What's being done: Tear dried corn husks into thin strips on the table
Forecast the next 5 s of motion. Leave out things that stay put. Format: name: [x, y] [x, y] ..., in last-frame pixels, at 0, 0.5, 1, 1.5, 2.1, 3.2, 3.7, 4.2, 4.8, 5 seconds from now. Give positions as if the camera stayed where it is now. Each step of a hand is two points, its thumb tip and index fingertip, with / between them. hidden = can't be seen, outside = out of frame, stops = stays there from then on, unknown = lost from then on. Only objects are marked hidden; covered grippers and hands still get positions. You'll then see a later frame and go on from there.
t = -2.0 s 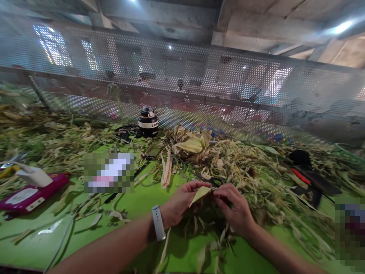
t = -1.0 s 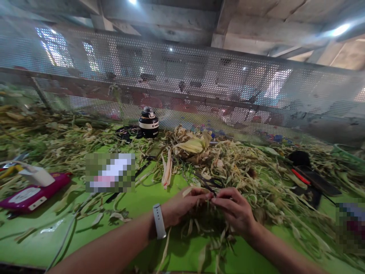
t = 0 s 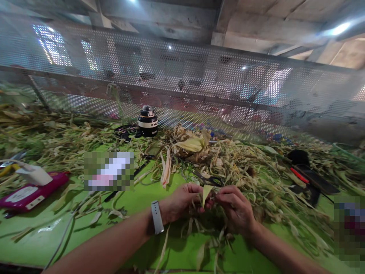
twisted corn husk piece: [206, 194] [203, 192] [203, 193] [210, 199] [207, 197] [208, 190] [218, 197] [208, 186] [208, 188] [209, 189]
left hand: [211, 196]/[210, 200] [213, 196]/[209, 202] [212, 198]/[209, 201] [214, 199]/[212, 198] [213, 200]/[211, 201] [210, 197]/[210, 198] [213, 201]/[212, 200] [206, 189]/[208, 198] stops
right hand: [221, 199]/[216, 201] [218, 199]/[216, 200] [217, 197]/[215, 199] [215, 197]/[218, 202] [213, 195]/[212, 190] [219, 198]/[214, 198] [216, 197]/[215, 201] [214, 198]/[211, 194] [215, 197]/[211, 197] [216, 197]/[214, 200]

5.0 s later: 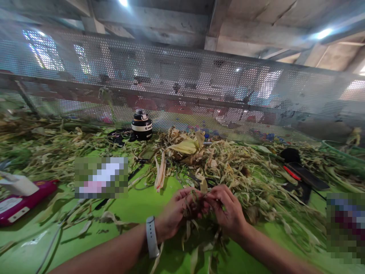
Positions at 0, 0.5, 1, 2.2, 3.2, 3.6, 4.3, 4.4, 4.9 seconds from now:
left hand: [201, 192]/[203, 199] [206, 201]/[206, 205] [205, 200]/[203, 200] [204, 196]/[203, 196] [203, 193]/[200, 190] [202, 193]/[200, 194] [204, 194]/[200, 196] [203, 195]/[200, 194] [203, 194]/[201, 193]
right hand: [210, 199]/[208, 202] [211, 196]/[211, 190] [211, 196]/[211, 202] [211, 197]/[208, 198] [209, 197]/[203, 194] [210, 199]/[204, 197] [208, 196]/[211, 189] [208, 197]/[209, 192] [210, 198]/[205, 196]

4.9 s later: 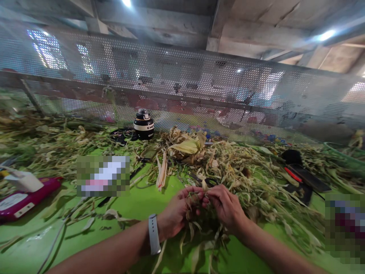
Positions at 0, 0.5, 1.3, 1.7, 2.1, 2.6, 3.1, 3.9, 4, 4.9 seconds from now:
twisted corn husk piece: [203, 190] [204, 191] [204, 193] [203, 193] [201, 188] [197, 186] [193, 182] stops
black-handled scissors: hidden hidden [204, 183] [204, 183] [209, 187] [211, 188] [215, 180] [210, 190] stops
left hand: [205, 193]/[203, 192] [206, 195]/[205, 197] [204, 192]/[202, 193] [206, 193]/[203, 192] [204, 189]/[201, 189] [201, 184]/[197, 183] [196, 179]/[194, 178] stops
right hand: [211, 197]/[206, 195] [208, 193]/[210, 189] [207, 193]/[209, 193] [209, 193]/[210, 192] [212, 193]/[210, 184] [215, 193]/[215, 188] [216, 187]/[218, 183] [209, 201]/[214, 193] [210, 201]/[214, 193] [212, 197]/[217, 196]

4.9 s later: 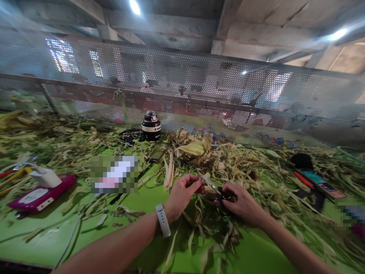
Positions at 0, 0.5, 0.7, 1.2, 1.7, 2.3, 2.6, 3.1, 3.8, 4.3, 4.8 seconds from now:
twisted corn husk piece: [201, 183] [198, 180] [199, 180] [194, 173] [187, 164] [193, 173] [188, 165] [183, 163] [201, 182] [198, 177] [191, 169]
black-handled scissors: [217, 191] [222, 185] [225, 186] [229, 185] [230, 185] [231, 183] [234, 187] stops
left hand: [205, 181]/[202, 181] [200, 176]/[197, 177] [200, 175]/[196, 176] [198, 172]/[197, 172] [189, 162]/[189, 160] [198, 172]/[198, 172] [192, 165]/[192, 163] [187, 160]/[187, 159] [205, 184]/[205, 182] [200, 180]/[201, 179] [194, 170]/[195, 168]
right hand: [219, 200]/[224, 198] [228, 191]/[229, 189] [229, 191]/[228, 186] [233, 187]/[235, 187] [235, 191]/[236, 190] [236, 186]/[237, 186] [222, 173]/[223, 178] [191, 178]/[192, 177] [219, 220]/[217, 213] [212, 194]/[215, 197] [190, 242]/[183, 228]

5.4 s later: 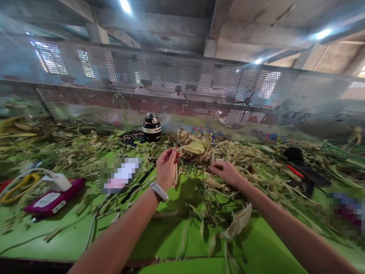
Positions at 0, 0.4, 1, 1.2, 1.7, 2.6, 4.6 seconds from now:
twisted corn husk piece: [176, 155] [175, 153] [180, 153] [187, 157] [215, 184] [173, 147] [182, 151]
left hand: [179, 151]/[177, 150] [176, 150]/[175, 148] [182, 152]/[181, 151] [190, 157]/[189, 156] [218, 189]/[217, 186] [169, 147]/[170, 144] [181, 152]/[179, 149]
right hand: [209, 168]/[210, 174] [197, 166]/[195, 167] [190, 153]/[195, 156] [206, 153]/[212, 156] [215, 175]/[217, 177] [278, 155]/[284, 165] [262, 163]/[264, 168]

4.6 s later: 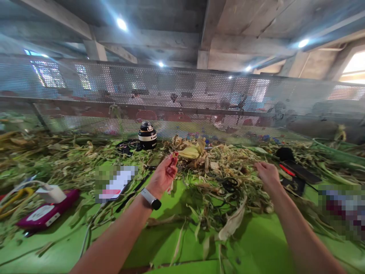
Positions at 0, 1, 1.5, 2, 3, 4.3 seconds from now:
twisted corn husk piece: [175, 156] [188, 165] [189, 167] [200, 176] [201, 184] [204, 185]
thin pale green husk strip: hidden hidden [213, 207] [220, 180] [212, 184] [211, 185]
left hand: [174, 157]/[172, 154] [188, 167]/[186, 164] [190, 166]/[189, 164] [200, 177]/[201, 173] [211, 192]/[207, 188] [207, 187]/[207, 183]
right hand: [253, 164]/[255, 169] [215, 176]/[216, 179] [214, 215]/[201, 194] [219, 172]/[220, 176] [211, 186]/[210, 184] unknown

